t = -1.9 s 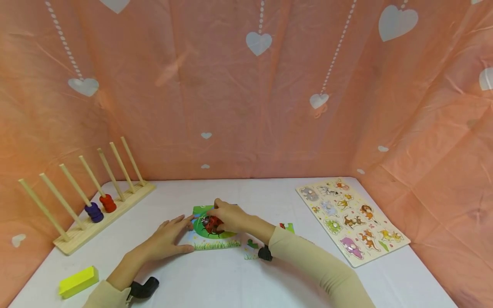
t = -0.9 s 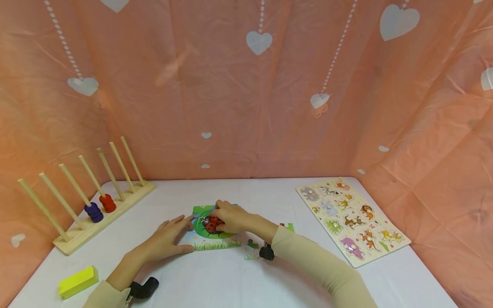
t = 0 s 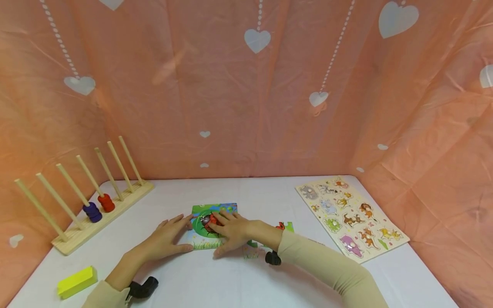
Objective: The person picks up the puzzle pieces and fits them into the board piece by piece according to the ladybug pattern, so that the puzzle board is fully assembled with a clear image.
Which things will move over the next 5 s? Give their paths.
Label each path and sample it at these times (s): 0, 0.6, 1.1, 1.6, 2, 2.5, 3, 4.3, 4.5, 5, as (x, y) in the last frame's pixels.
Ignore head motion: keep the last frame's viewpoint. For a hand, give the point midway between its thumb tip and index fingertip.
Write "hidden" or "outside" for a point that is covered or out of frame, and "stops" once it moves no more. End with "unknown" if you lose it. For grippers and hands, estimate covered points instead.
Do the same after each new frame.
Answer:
red and green puzzle piece: (286, 226) (286, 226) (286, 226) (286, 226) (286, 226) (286, 226) (284, 229) (273, 223) (257, 220) (227, 220)

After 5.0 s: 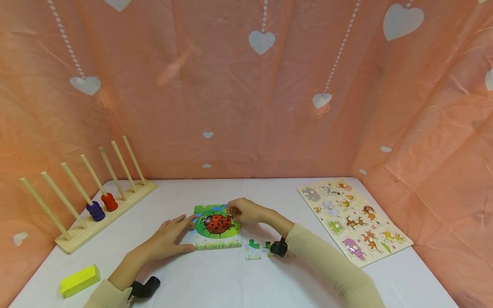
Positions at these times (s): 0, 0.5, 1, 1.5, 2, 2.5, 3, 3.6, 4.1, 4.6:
right hand: (229, 219) (224, 221) (222, 224) (222, 224) (223, 223) (221, 234) unknown

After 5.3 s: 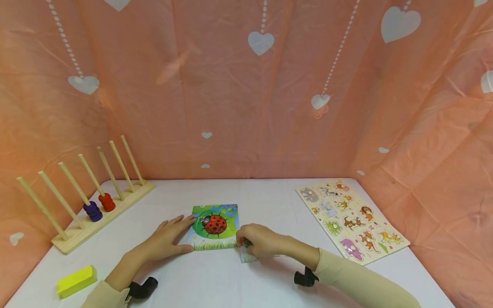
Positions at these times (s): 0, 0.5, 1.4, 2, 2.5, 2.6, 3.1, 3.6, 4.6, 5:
dark green leaf and grass puzzle piece: (247, 252) (198, 231) (198, 234) (198, 235) (198, 236) (198, 235) (198, 237) stops
right hand: (241, 249) (207, 229) (198, 228) (197, 231) (197, 232) (196, 234) (196, 236) (196, 241) (193, 256) (196, 251)

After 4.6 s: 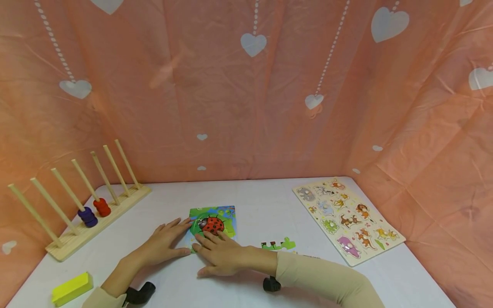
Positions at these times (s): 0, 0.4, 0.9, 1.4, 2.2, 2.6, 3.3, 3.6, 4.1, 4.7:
ladybug legs and grass puzzle piece: (269, 246) (269, 246) (269, 246) (267, 249) (268, 249) (251, 245) (211, 237) stops
right hand: (190, 259) (194, 254) (255, 243) (265, 246) (265, 249) (247, 242) (206, 235) (206, 238) (205, 238) (203, 242)

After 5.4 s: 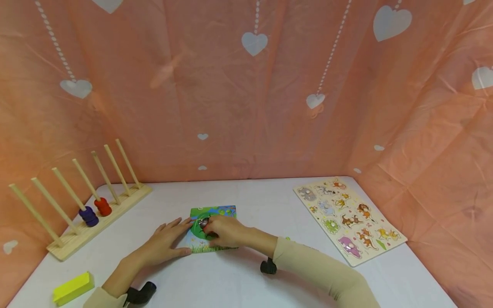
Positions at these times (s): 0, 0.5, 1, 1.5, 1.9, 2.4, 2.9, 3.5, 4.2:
light green leaf and grass puzzle piece: (289, 246) (289, 246) (289, 246) (289, 246) (289, 246) (289, 246) (288, 246) (251, 243) (230, 233)
right hand: (204, 243) (205, 254) (204, 262) (204, 266) (208, 258) (269, 248) (282, 249) (246, 243) (227, 229)

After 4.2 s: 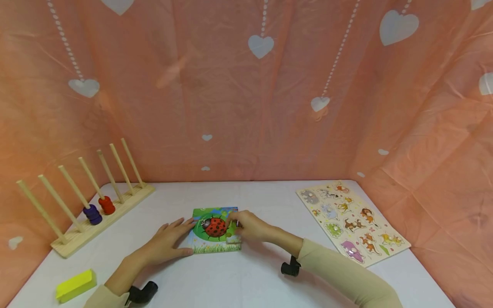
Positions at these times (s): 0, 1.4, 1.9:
right hand: (229, 230) (222, 239) (229, 253)

